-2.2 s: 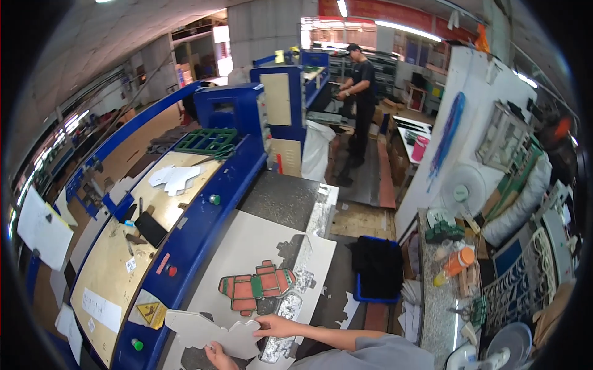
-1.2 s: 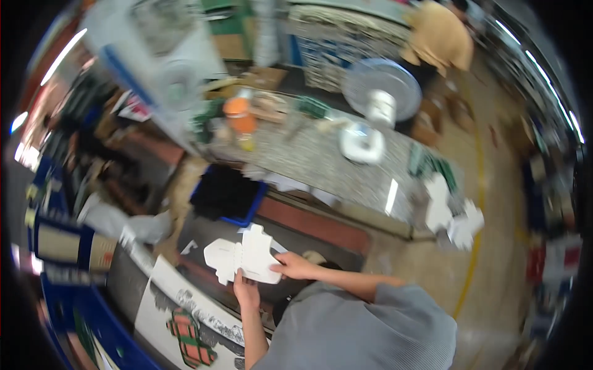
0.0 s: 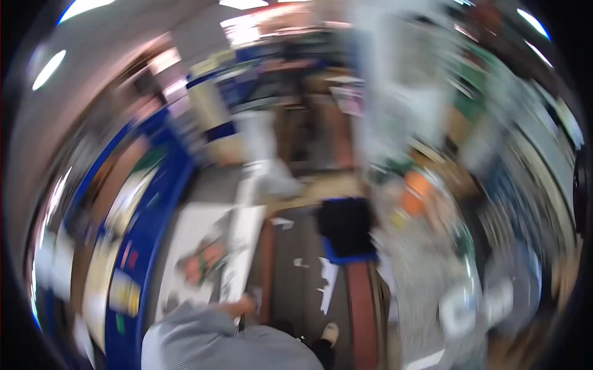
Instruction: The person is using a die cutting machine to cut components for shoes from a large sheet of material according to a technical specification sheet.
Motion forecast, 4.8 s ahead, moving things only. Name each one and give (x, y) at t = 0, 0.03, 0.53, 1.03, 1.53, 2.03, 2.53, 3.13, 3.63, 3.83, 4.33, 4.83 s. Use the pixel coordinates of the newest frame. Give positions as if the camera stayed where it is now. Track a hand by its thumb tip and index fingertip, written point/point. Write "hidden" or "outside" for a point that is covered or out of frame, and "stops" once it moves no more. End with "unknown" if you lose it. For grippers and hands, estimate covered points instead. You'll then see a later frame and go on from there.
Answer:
red and green cutting die: (202, 261) (202, 261) (202, 261) (215, 283) (227, 302) (216, 305) (209, 309) (208, 312) (216, 321) (216, 323) (215, 321) (210, 315)
left hand: (232, 325)/(228, 322) (229, 326)/(226, 324) (278, 305)/(277, 304) (214, 328)/(212, 327) (225, 357)/(226, 354) (216, 364)/outside (219, 357)/(207, 368) (213, 348)/(199, 363) (218, 354)/(202, 361) (219, 357)/(202, 364) (217, 356)/(201, 362) (212, 352)/(195, 358)
right hand: (408, 316)/(405, 316) (397, 309)/(394, 309) (318, 248)/(326, 246) (199, 296)/(181, 288) (216, 306)/(186, 298) (204, 313)/(177, 312) (192, 313)/(175, 325) (176, 303)/(173, 294) (196, 301)/(181, 299) (199, 304)/(182, 300) (199, 304)/(181, 299) (196, 301)/(179, 294)

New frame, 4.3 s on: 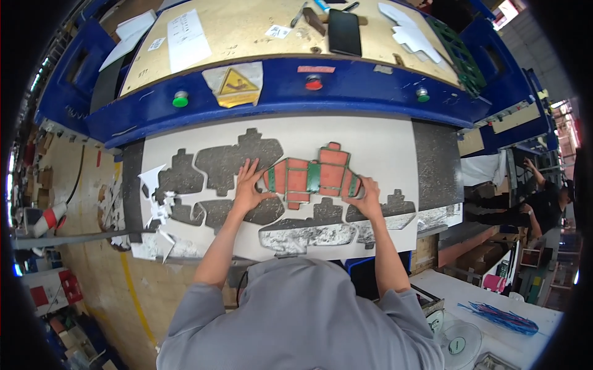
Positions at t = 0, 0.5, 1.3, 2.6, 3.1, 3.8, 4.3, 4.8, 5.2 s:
red and green cutting die: (312, 177) (319, 172) (317, 160) (305, 168) (308, 140) stops
large grey sheet with cutouts: (280, 185) (280, 185) (280, 185) (280, 185) (273, 171) (264, 173) (270, 167) (270, 167) (274, 173)
dark speckled sliding cutting board: (292, 185) (292, 185) (292, 185) (292, 185) (284, 171) (274, 172) (277, 167) (277, 167) (285, 170)
left hand: (274, 194)/(267, 167) (280, 187)/(274, 159) (273, 178)/(263, 153) (270, 196)/(261, 167) (233, 221)/(229, 219) (241, 197)/(236, 203) (244, 190)/(236, 193) (246, 191)/(235, 192) (246, 198)/(238, 199)
right hand: (346, 198)/(358, 175) (350, 195)/(364, 174) (337, 185)/(350, 162) (344, 199)/(356, 172) (359, 151)/(379, 140) (447, 109)/(443, 118) (302, 189)/(309, 177) (302, 187)/(310, 180) (307, 198)/(316, 192)

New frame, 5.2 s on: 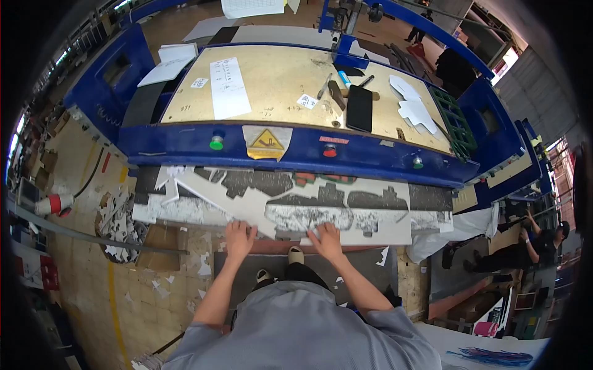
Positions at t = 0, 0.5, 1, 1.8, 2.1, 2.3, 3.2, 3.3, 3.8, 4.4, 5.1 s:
red and green cutting die: (324, 179) (330, 174) (320, 190) (388, 215) (383, 230) (381, 227) (376, 226) stops
pale die-cut card pieces: hidden hidden hidden (306, 217) (311, 216) (308, 212) (331, 200) (352, 183) (229, 219) (181, 220) (249, 184)
large grey sheet with cutouts: (283, 205) (272, 212) stops
dark speckled sliding cutting board: (292, 203) (289, 228) stops
left hand: (255, 225)/(247, 226) (268, 167)/(264, 155) (253, 197)/(251, 183) (269, 221)/(270, 227) (273, 212)/(273, 218) (271, 208)/(269, 216) (285, 215)/(284, 220) (287, 222)/(278, 224) (230, 243)/(227, 235) (184, 235)/(184, 232) (252, 207)/(249, 200)
right hand: (309, 230)/(317, 226) (281, 197)/(289, 167) (282, 217)/(279, 186) (381, 242)/(369, 218) (366, 256)/(354, 233) (361, 248)/(351, 227) (355, 210)/(357, 208) (381, 202)/(375, 190) (251, 243)/(246, 241) (214, 242)/(218, 244) (406, 115)/(409, 115)

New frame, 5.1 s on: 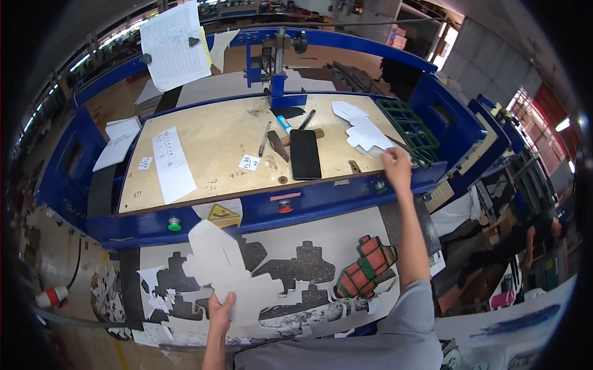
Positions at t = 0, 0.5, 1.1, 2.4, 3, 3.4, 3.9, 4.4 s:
red and green cutting die: (366, 268) (366, 268) (364, 262) (356, 247) (354, 251) (358, 252) (357, 252) (366, 263)
pale die-cut card pieces: (225, 268) (214, 153) (214, 163) stops
left hand: (232, 294)/(229, 285) (199, 163)/(183, 155) (291, 289)/(288, 274) (320, 264)/(316, 241) (321, 267)/(317, 244) (325, 267)/(322, 246) (324, 266)/(319, 247) (326, 282)/(319, 270)
right hand: (380, 158)/(384, 156) (368, 243)/(367, 243) (352, 260)/(381, 261) (380, 248)/(384, 232) (383, 248)/(383, 249) (389, 250)/(387, 249) (388, 250)/(386, 248) (400, 257)/(397, 253)

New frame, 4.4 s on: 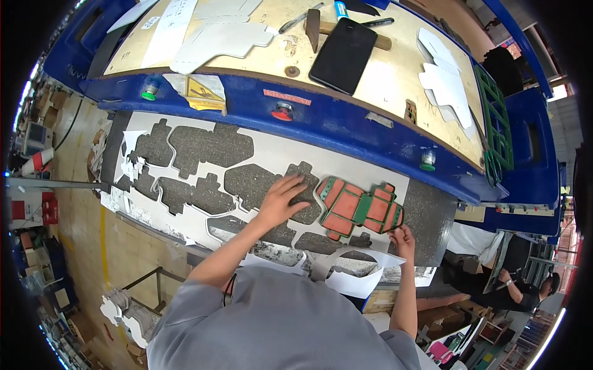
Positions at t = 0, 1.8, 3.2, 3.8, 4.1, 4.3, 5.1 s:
red and green cutting die: (360, 209) hidden (360, 195) (437, 235) (413, 231) stops
pale die-cut card pieces: hidden hidden hidden (344, 189) (340, 182) (344, 185) (362, 182)
large grey sheet with cutouts: (255, 194) (284, 164) (286, 181) stops
dark speckled sliding cutting board: (271, 199) (296, 170) (309, 188) stops
left hand: (304, 204)/(303, 188) (265, 174)/(256, 172) (316, 164)/(323, 147) (310, 168)/(309, 169) (314, 163)/(312, 166) (314, 166)/(320, 169) (344, 223)/(348, 220)
right hand: (397, 227)/(397, 221) (397, 212)/(400, 210) (324, 200)/(341, 173) (443, 238)/(460, 225) (386, 243)/(391, 228) (368, 208)/(377, 187) (385, 230)/(393, 214)

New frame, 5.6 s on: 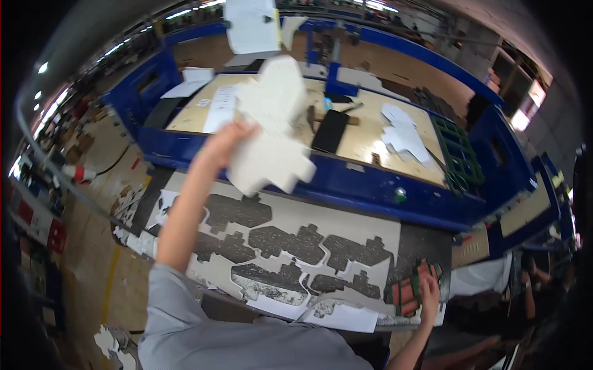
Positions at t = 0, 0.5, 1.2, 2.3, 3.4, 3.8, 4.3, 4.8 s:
red and green cutting die: (414, 289) (404, 269) (433, 303) (415, 284) (340, 355) (382, 312) (240, 235) (201, 203)
pale die-cut card pieces: (272, 128) (227, 103) stops
large grey sheet with cutouts: (273, 250) (273, 250) (263, 246) (313, 223) (265, 233) (231, 241) (210, 240) (212, 229)
left hand: (259, 126)/(261, 130) (287, 240)/(287, 224) (268, 232)/(260, 221) (259, 231)/(250, 229) (264, 240)/(254, 239) (198, 224)/(194, 218) (158, 229)/(155, 222) (173, 235)/(170, 219)
right hand: (420, 284)/(421, 280) (402, 262)/(426, 272) (432, 281)/(427, 276) (438, 334)/(432, 316) outside/(362, 346) (363, 330)/(355, 303) (228, 245)/(223, 216) (199, 212)/(191, 188)

